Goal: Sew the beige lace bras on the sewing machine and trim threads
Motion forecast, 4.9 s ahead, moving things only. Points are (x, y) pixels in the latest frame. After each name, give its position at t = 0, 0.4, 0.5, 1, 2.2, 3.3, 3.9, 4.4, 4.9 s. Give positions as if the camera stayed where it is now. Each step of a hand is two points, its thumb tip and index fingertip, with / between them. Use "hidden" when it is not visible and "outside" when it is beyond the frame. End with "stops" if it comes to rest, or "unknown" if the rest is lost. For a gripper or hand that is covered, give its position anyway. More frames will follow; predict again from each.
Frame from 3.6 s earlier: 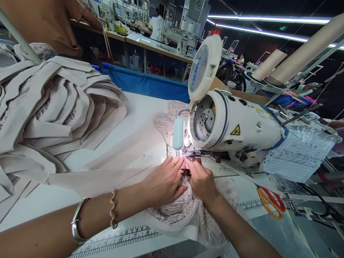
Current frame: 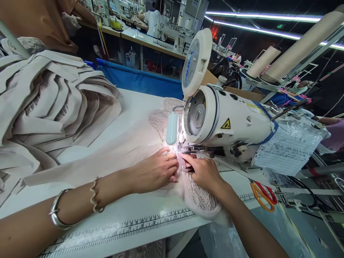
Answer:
beige lace bra: (182, 176) (181, 173) (181, 173) (181, 169) (181, 163) stops
beige lace bra: (163, 118) (163, 118) (163, 118) (163, 118) (163, 118) hidden (96, 100) (104, 167) hidden
thread snips with black blades: (189, 169) (189, 167) (189, 167) (191, 166) (193, 167) (161, 221) (142, 135) (165, 170) hidden
left hand: (180, 177)/(171, 178) (180, 183)/(174, 172) (180, 183)/(174, 171) (180, 180)/(176, 166) (179, 172)/(178, 160) unknown
right hand: (195, 170)/(180, 156) (194, 168)/(180, 156) (194, 167)/(180, 158) (192, 161)/(180, 157) (199, 163)/(182, 159) (151, 222)/(148, 231) (147, 120)/(145, 129) (153, 157)/(147, 178) (167, 250)/outside

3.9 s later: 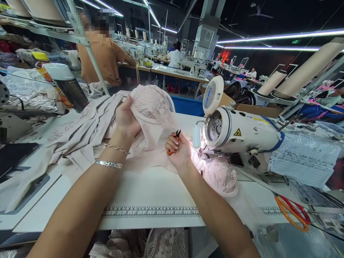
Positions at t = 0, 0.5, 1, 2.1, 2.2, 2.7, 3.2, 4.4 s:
beige lace bra: (152, 118) (165, 153) (204, 255) hidden hidden hidden hidden hidden
thread snips with black blades: (174, 141) (193, 165) hidden outside outside outside hidden outside
right hand: (177, 131)/(177, 136) (186, 154)/(180, 170) (196, 227)/(207, 243) outside outside outside unknown

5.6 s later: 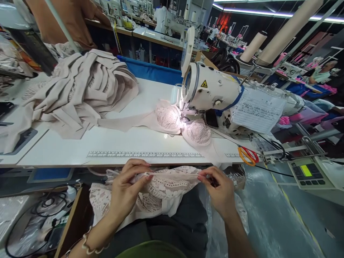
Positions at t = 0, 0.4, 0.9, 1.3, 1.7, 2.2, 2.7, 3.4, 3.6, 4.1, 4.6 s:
beige lace bra: (164, 190) (166, 197) (172, 196) (175, 197) (176, 196) (177, 197) (176, 197) (176, 197) (176, 196) (174, 194) (171, 193)
thread snips with black blades: (212, 181) (210, 187) (204, 185) (205, 183) (206, 184) (207, 185) hidden hidden hidden hidden (194, 191)
left hand: (152, 172)/(153, 173) (164, 198)/(166, 185) (178, 182)/(173, 192) (179, 183)/(176, 194) (179, 184)/(174, 196) (193, 182)/(190, 190) (193, 175)/(190, 186) (192, 177)/(188, 188) (192, 178)/(187, 189) (187, 171)/(187, 179) (185, 166)/(185, 173)
right hand: (200, 174)/(200, 177) (194, 187)/(199, 191) (188, 187)/(193, 184) (191, 185)/(193, 186) (195, 176)/(202, 181) (193, 179)/(195, 177) (200, 170)/(192, 176) (191, 175)/(191, 176) (189, 175)/(191, 176) (196, 190)/(196, 190) (185, 189)/(189, 184)

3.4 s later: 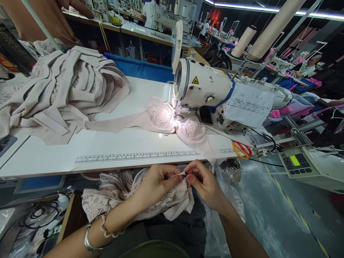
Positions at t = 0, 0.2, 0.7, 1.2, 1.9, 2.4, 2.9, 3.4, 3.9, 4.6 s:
beige lace bra: (172, 196) (172, 196) (170, 194) (168, 193) (169, 186) (218, 205) (136, 200) (129, 196) stops
thread snips with black blades: hidden hidden hidden (190, 189) (206, 187) (201, 161) (198, 143) (195, 128) (191, 129) (187, 129)
left hand: (186, 175)/(183, 187) (187, 176)/(182, 187) (181, 170)/(182, 178) (179, 165)/(180, 172) (170, 159)/(173, 161) (200, 205)/(186, 197) (121, 198)/(119, 204) (167, 130)/(169, 135) (165, 129)/(169, 132) (166, 123)/(172, 124)
right hand: (185, 173)/(186, 174) (183, 174)/(186, 174) (191, 188)/(191, 187) (181, 188)/(185, 182) (199, 178)/(195, 181) unknown

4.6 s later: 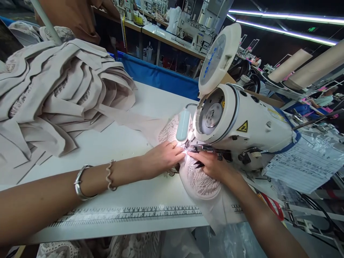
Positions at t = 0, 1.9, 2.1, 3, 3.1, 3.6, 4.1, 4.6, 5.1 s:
beige lace bra: (185, 156) (179, 159) (181, 159) (175, 153) (175, 153) (178, 153) (178, 149) (175, 146) (175, 145)
thread snips with black blades: (199, 164) (194, 165) (200, 164) (196, 169) (197, 170) (201, 173) (199, 171) (197, 172) (200, 175)
right hand: (205, 162)/(188, 153) (201, 163)/(187, 154) (199, 162)/(188, 156) (201, 162)/(185, 159) (200, 162)/(186, 161) (198, 162)/(188, 164) (199, 161)/(187, 161) (196, 164)/(185, 161) (199, 164)/(189, 169)

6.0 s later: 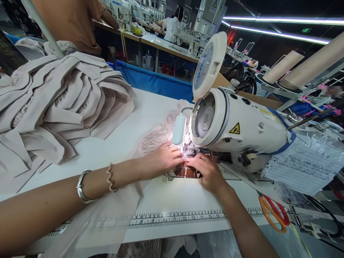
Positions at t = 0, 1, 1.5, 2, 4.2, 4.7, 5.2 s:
beige lace bra: (172, 142) (162, 130) stops
beige lace bra: hidden outside outside outside (149, 227) (146, 211) (166, 195)
thread snips with black blades: (199, 175) (203, 187) (205, 209) outside (162, 222) (168, 217) (188, 202)
left hand: (174, 159)/(183, 163) (124, 126)/(115, 103) outside unknown
right hand: (199, 166)/(186, 167) (204, 183)/(194, 183) unknown

